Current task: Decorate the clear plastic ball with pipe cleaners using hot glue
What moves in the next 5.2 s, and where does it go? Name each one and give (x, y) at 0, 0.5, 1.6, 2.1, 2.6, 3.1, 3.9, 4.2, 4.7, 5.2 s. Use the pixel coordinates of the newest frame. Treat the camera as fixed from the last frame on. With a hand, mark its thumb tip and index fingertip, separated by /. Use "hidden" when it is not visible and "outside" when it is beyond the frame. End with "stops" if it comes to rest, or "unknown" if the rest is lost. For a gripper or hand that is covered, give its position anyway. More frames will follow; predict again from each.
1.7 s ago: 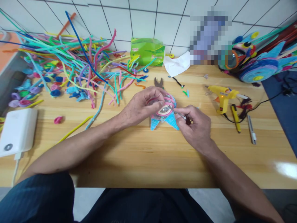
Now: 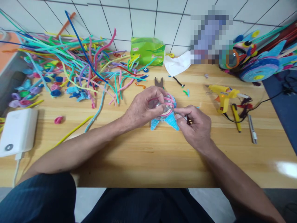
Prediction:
small metal scissors: (186, 118) (185, 118) (186, 115) (187, 115) (184, 116) (198, 100) (188, 117) (187, 117) (192, 114) (195, 107)
left hand: (168, 107)/(163, 107) (168, 107)/(162, 107) (170, 108)/(162, 107) (171, 108)/(162, 107) (169, 107)/(162, 107) (169, 107)/(162, 107) (169, 107)/(163, 107) (169, 107)/(163, 107) (167, 100)/(165, 106) (167, 105)/(168, 110)
right hand: (178, 115)/(172, 113) (177, 115)/(170, 113) (177, 114)/(173, 112) (177, 112)/(173, 109) (179, 111)/(177, 109) (196, 100)/(195, 98) (177, 112)/(168, 110) (177, 113)/(168, 111) (182, 110)/(177, 107) (194, 102)/(192, 103)

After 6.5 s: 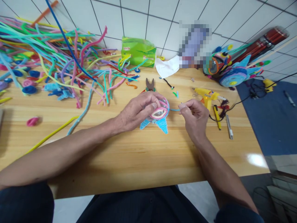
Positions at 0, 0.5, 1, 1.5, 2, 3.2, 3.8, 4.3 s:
clear plastic ball decorated with pink and blue pipe cleaners: (158, 111) (158, 111) (161, 113) (166, 120) (169, 118) (169, 118) (164, 117) (159, 114)
small metal scissors: (182, 109) (182, 112) (181, 115) (187, 118) (197, 108) (194, 112) stops
left hand: (160, 106)/(159, 111) (160, 106)/(160, 110) (170, 119)/(164, 108) (178, 114)/(173, 114) (170, 83)/(152, 101) (225, 97)/(198, 113) (166, 118)/(170, 112) (164, 113)/(167, 108)
right hand: (180, 105)/(180, 112) (180, 105)/(180, 112) (174, 113)/(172, 112) (179, 114)/(176, 117) (190, 102)/(189, 104) (212, 98)/(205, 104) (176, 111)/(176, 112) (164, 111)/(168, 113)

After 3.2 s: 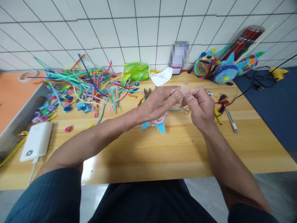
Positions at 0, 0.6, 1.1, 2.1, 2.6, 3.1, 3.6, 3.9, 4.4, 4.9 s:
clear plastic ball decorated with pink and blue pipe cleaners: (156, 120) (153, 113) (150, 112) (150, 113) (149, 112) (149, 113) (149, 112) (149, 113) (149, 112) (148, 110)
left hand: (187, 90)/(177, 106) (157, 115)/(160, 110) (156, 112)/(157, 108) (155, 111)/(156, 108) (156, 112)/(156, 108) (156, 112)/(155, 108) (154, 110)/(155, 108) (154, 111)/(155, 108) (155, 110)/(155, 107) (153, 109)/(152, 105)
right hand: (185, 94)/(185, 100) (166, 109)/(166, 110) (156, 110)/(159, 112) (158, 111)/(158, 112) (157, 110)/(158, 112) (156, 111)/(157, 111) (157, 111)/(157, 112) (158, 111)/(157, 111) (157, 110)/(157, 110) (162, 107)/(159, 108)

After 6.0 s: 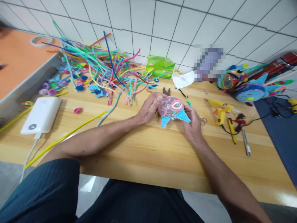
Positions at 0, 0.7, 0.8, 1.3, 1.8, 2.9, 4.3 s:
left hand: (162, 96)/(168, 98) (168, 104)/(171, 96) (169, 107)/(171, 95) (171, 114)/(173, 96) (171, 113)/(171, 96) (171, 114)/(176, 96) (171, 116)/(175, 95)
right hand: (178, 115)/(181, 106) (180, 114)/(181, 104) (178, 115)/(181, 104) (190, 109)/(190, 103) (196, 110)/(195, 109) (193, 119)/(189, 118) (190, 123)/(184, 123)

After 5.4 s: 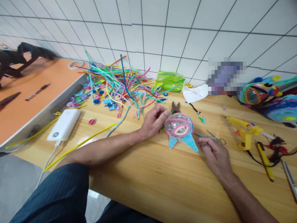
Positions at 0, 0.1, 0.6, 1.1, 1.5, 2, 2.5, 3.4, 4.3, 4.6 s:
clear plastic ball decorated with pink and blue pipe cleaners: (179, 128) (180, 128) (181, 128) (182, 123) (182, 122) (182, 120) stops
left hand: (170, 113)/(168, 115) (176, 124)/(173, 115) (176, 139)/(188, 119) (182, 137)/(183, 115) (182, 137)/(181, 113) (182, 133)/(179, 111) (182, 135)/(180, 109) (180, 127)/(180, 109) (178, 125)/(179, 110) (177, 124)/(178, 109)
right hand: (202, 142)/(196, 142) (200, 142)/(196, 139) (197, 143)/(196, 139) (197, 142)/(197, 143) (197, 142)/(196, 140) (196, 143)/(195, 140) (198, 143)/(197, 140) (199, 143)/(197, 141) (196, 142)/(194, 140) (196, 143)/(194, 140)

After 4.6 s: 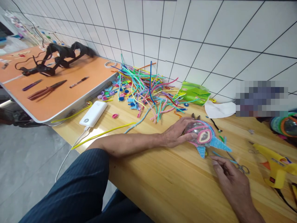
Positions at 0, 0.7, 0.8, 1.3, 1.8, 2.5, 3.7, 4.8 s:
left hand: (199, 138)/(200, 123) (198, 137)/(199, 123) (198, 136)/(198, 123) (198, 133)/(199, 123) (198, 133)/(200, 124) (198, 133)/(199, 123) (192, 131)/(195, 122) (192, 129)/(194, 118)
right hand: (213, 162)/(209, 159) (212, 162)/(208, 159) (213, 162)/(208, 159) (213, 162)/(210, 159) (212, 163)/(209, 159) (212, 163)/(210, 159) (213, 162)/(207, 160) (211, 171)/(207, 173)

